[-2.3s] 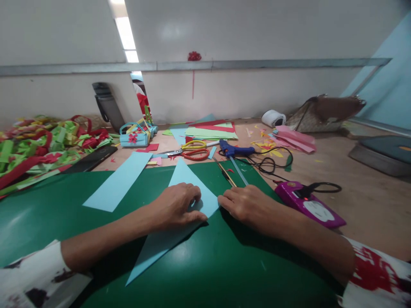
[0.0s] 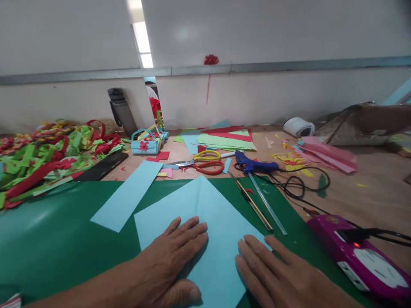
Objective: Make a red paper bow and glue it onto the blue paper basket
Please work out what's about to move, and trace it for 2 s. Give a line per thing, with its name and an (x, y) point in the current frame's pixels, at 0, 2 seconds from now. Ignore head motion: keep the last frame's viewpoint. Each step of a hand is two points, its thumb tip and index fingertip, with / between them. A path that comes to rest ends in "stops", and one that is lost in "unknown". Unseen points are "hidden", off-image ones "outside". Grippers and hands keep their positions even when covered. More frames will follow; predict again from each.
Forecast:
light blue square paper sheet: (209, 240) (189, 239)
left hand: (204, 302)/(212, 238) (151, 227)/(144, 211)
right hand: (256, 272)/(233, 261) (231, 242)/(228, 238)

